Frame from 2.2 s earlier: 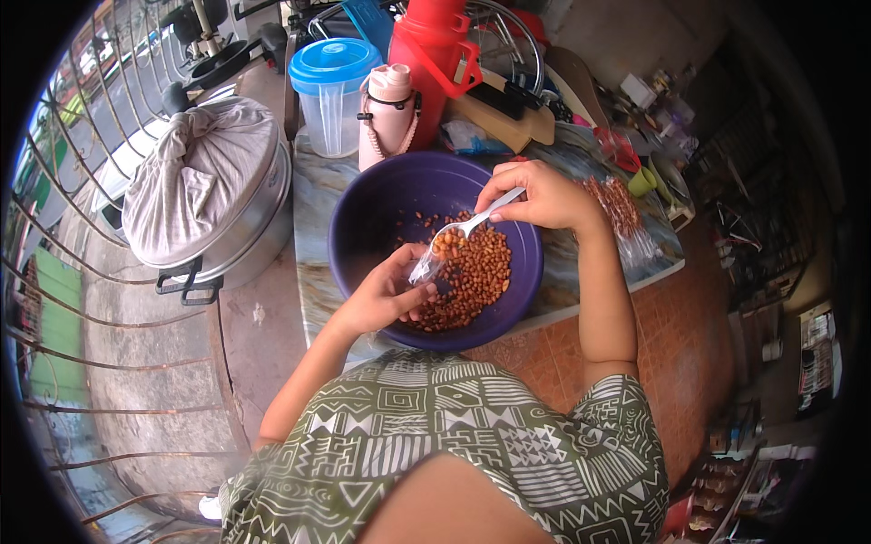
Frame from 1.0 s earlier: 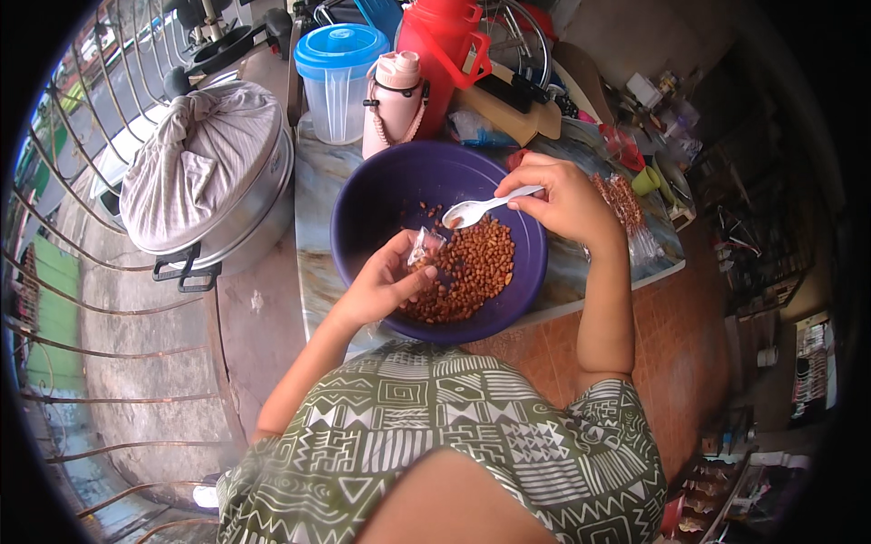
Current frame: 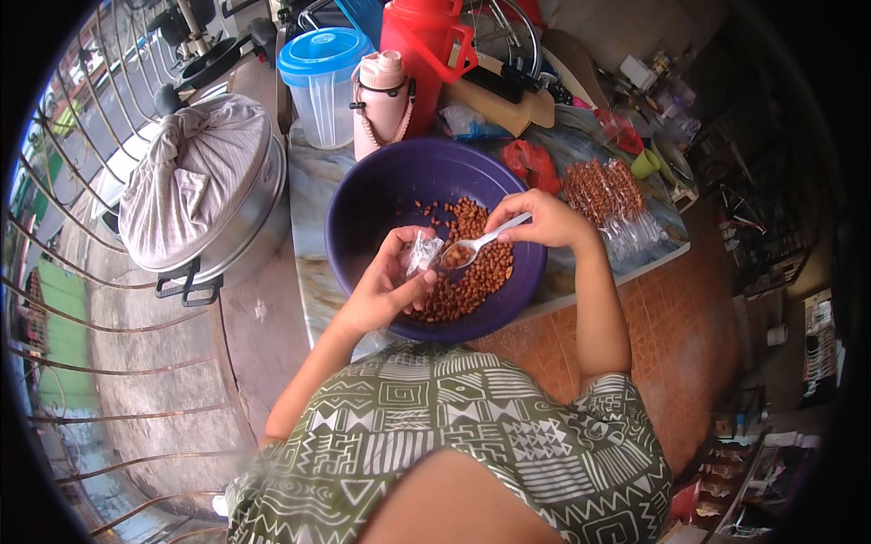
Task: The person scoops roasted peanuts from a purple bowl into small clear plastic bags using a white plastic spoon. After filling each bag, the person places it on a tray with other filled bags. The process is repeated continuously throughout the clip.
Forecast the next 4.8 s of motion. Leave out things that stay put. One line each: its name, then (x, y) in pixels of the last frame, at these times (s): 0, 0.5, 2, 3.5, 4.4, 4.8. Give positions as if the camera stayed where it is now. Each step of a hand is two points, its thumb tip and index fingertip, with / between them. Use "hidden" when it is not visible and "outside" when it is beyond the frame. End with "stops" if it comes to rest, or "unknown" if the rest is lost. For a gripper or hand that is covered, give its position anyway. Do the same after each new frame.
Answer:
white plastic spoon: (482, 241) (475, 206) (464, 203) (485, 201) (468, 199) (463, 199)
left hand: (433, 274)/(428, 236) (437, 278)/(429, 233) (442, 277)/(421, 210) stops
right hand: (500, 242)/(491, 232) (501, 205)/(489, 195) (490, 195)/(476, 186) (508, 201)/(498, 191) (496, 191)/(480, 182) (492, 191)/(476, 181)

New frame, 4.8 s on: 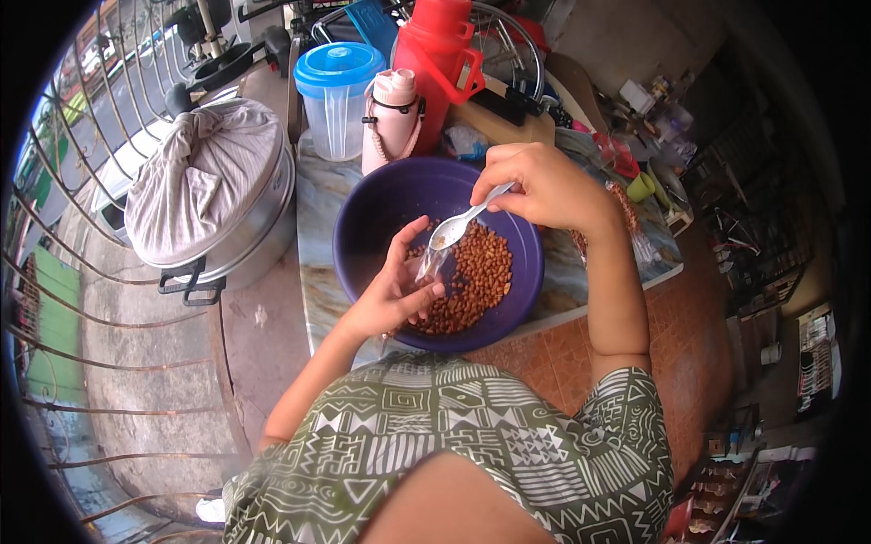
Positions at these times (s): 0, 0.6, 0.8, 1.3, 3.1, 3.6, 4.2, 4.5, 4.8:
white plastic spoon: (470, 215) (440, 288) (449, 299) (485, 240) (492, 256) (457, 291) (489, 218) (469, 220) (462, 217)
small clear plastic bag: (426, 271) (415, 262) (417, 264) (418, 266) (413, 279) (397, 271) (410, 276) stops
left hand: (441, 289)/(421, 222) (430, 280)/(405, 215) (431, 281)/(406, 217) (432, 285)/(410, 219) (428, 298)/(391, 226) (419, 274)/(386, 208) (432, 288)/(406, 218) stops
right hand: (497, 208)/(482, 198) (453, 290)/(444, 282) (461, 303)/(450, 297) (503, 243)/(493, 232) (511, 257)/(504, 249) (468, 294)/(459, 287) (513, 221)/(502, 208) (495, 217)/(482, 207) (490, 212)/(474, 204)

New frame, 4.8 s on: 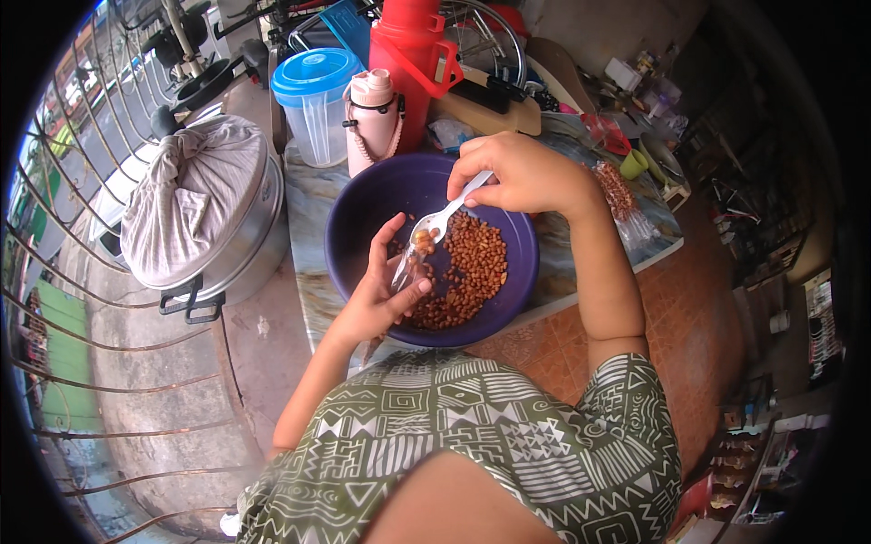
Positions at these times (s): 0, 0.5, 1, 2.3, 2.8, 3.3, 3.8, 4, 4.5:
white plastic spoon: (449, 211) (474, 226) (501, 284) (525, 276) stops
small clear plastic bag: (407, 271) (400, 269) (436, 305) (574, 186) (570, 209) hidden hidden hidden hidden
small clear plastic bag: hidden hidden hidden hidden hidden hidden (500, 199) (500, 192) (499, 171)
left hand: (430, 286)/(397, 218) (424, 283)/(392, 220) (461, 325)/(426, 243) (568, 320)/(532, 277) (560, 328)/(541, 295) (469, 394)/(460, 389) (472, 424)/(465, 423) (457, 427)/(458, 429) (447, 431)/(429, 423)
right hand: (476, 203)/(460, 197) (506, 219)/(496, 212) (516, 286)/(500, 269) (584, 185)/(580, 189) (579, 231)/(577, 215) (501, 192)/(504, 181) (503, 186)/(505, 183) (503, 173)/(506, 170) (503, 141)/(503, 145)

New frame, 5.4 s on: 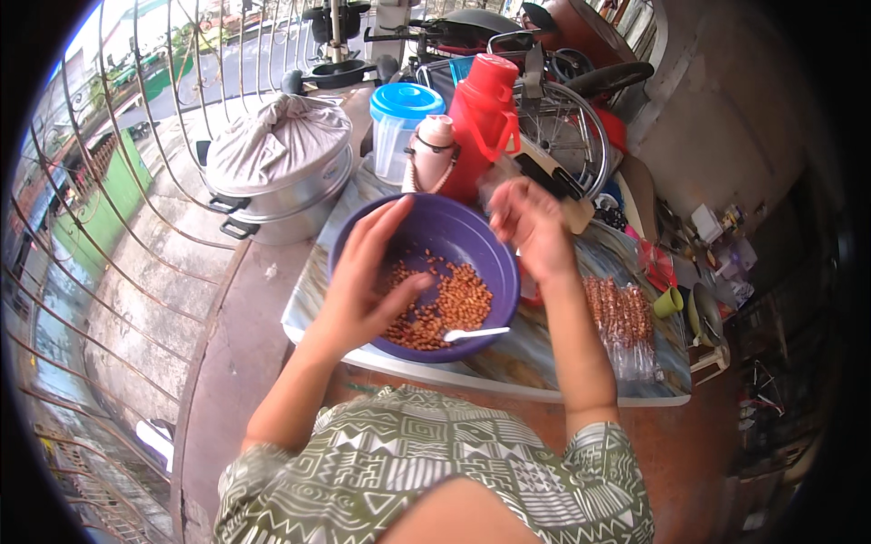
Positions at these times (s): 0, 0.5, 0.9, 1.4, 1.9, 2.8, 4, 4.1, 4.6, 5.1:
white plastic spoon: (475, 333) (475, 333) (475, 333) (475, 333) (475, 333) (475, 333) (470, 337) (473, 337) (465, 259) (427, 272)
small clear plastic bag: (498, 190) (355, 268) (351, 282) (367, 285) (379, 284) (370, 279) (352, 271) (351, 268) (341, 259) (341, 264)
left hand: (425, 280)/(407, 200) (361, 274)/(364, 267) (329, 287)/(331, 285) (348, 285)/(342, 286) (335, 285)/(333, 281) (309, 263)/(305, 280) (352, 282)/(353, 281) (352, 277)/(355, 278) (332, 257)/(353, 272) (340, 279)/(345, 278)
right hand: (518, 187)/(502, 190) (372, 282)/(378, 256) (372, 274)/(378, 280) (391, 289)/(394, 284) (430, 288)/(435, 285) (444, 278)/(449, 282) (491, 341)/(492, 340) (497, 334)/(496, 335) (484, 276)/(479, 265) (450, 287)/(438, 277)

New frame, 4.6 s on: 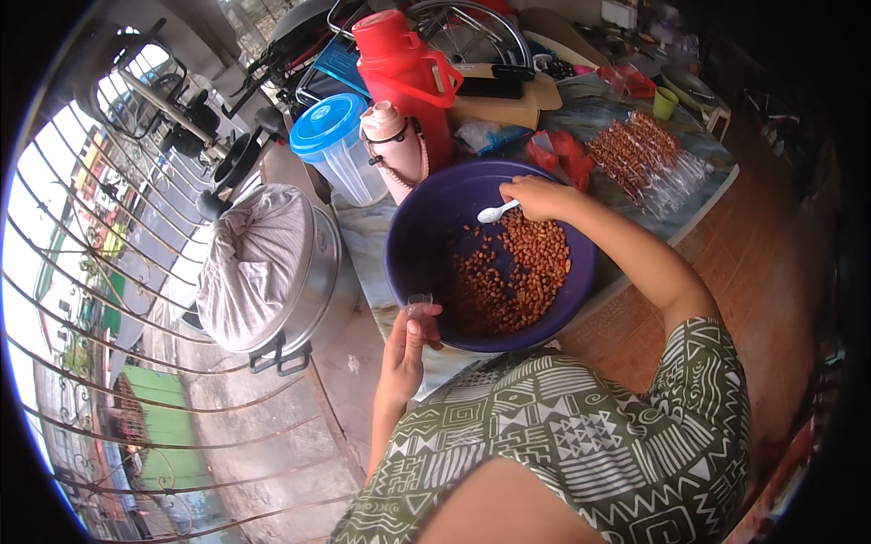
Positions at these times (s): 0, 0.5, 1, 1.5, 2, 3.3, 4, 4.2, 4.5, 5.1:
white plastic spoon: (501, 209) (484, 249) (487, 281) (493, 275) (493, 228) (483, 225) (563, 241) (552, 268) (540, 286) (493, 217)
small clear plastic bag: (419, 311) (421, 314) (434, 308) (439, 296) (455, 288) (461, 277) (458, 275) (455, 275) (458, 277) (467, 279)
left hand: (412, 319)/(436, 310) (434, 327)/(435, 321) (440, 316)/(441, 302) (436, 305)/(451, 302) (448, 293)/(466, 298) (450, 277)/(477, 287) (443, 277)/(477, 289) (440, 280)/(475, 289) (441, 279)/(478, 289) (452, 281)/(483, 292)
right hand: (524, 208)/(512, 202) (509, 242)/(492, 242) (506, 269)/(493, 274) (510, 270)/(498, 268) (516, 222)/(498, 215) (502, 212)/(484, 208) (575, 223)/(569, 224) (565, 267)/(558, 263) (556, 284)/(545, 281) (520, 206)/(506, 204)

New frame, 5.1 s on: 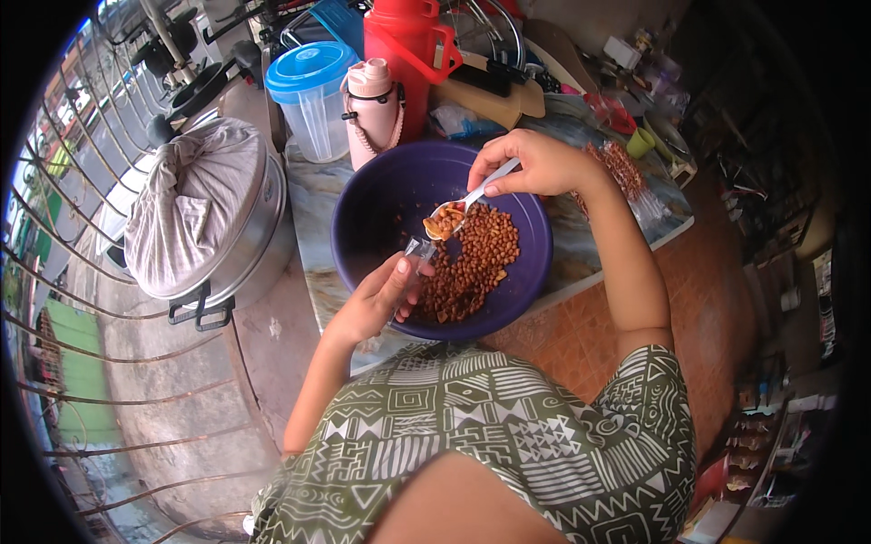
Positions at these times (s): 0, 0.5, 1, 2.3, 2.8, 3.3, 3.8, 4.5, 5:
white plastic spoon: (470, 199) (457, 204) (449, 200) (453, 190) (465, 277) (479, 206) (460, 206) (457, 206) (458, 195)
left hand: (403, 256)/(430, 274) (405, 253)/(431, 274) (407, 255)/(432, 275) (401, 250)/(427, 270) (415, 262)/(431, 272) (436, 286)/(436, 279) (446, 299)/(437, 279) (447, 298)/(440, 278) (440, 285)/(428, 270)
right hand: (490, 197)/(475, 191) (481, 197)/(464, 193) (469, 195)/(454, 191) (472, 181)/(461, 175) (471, 280)/(462, 276) (497, 204)/(484, 198) (483, 197)/(466, 192) (477, 196)/(463, 190) (480, 192)/(468, 182)

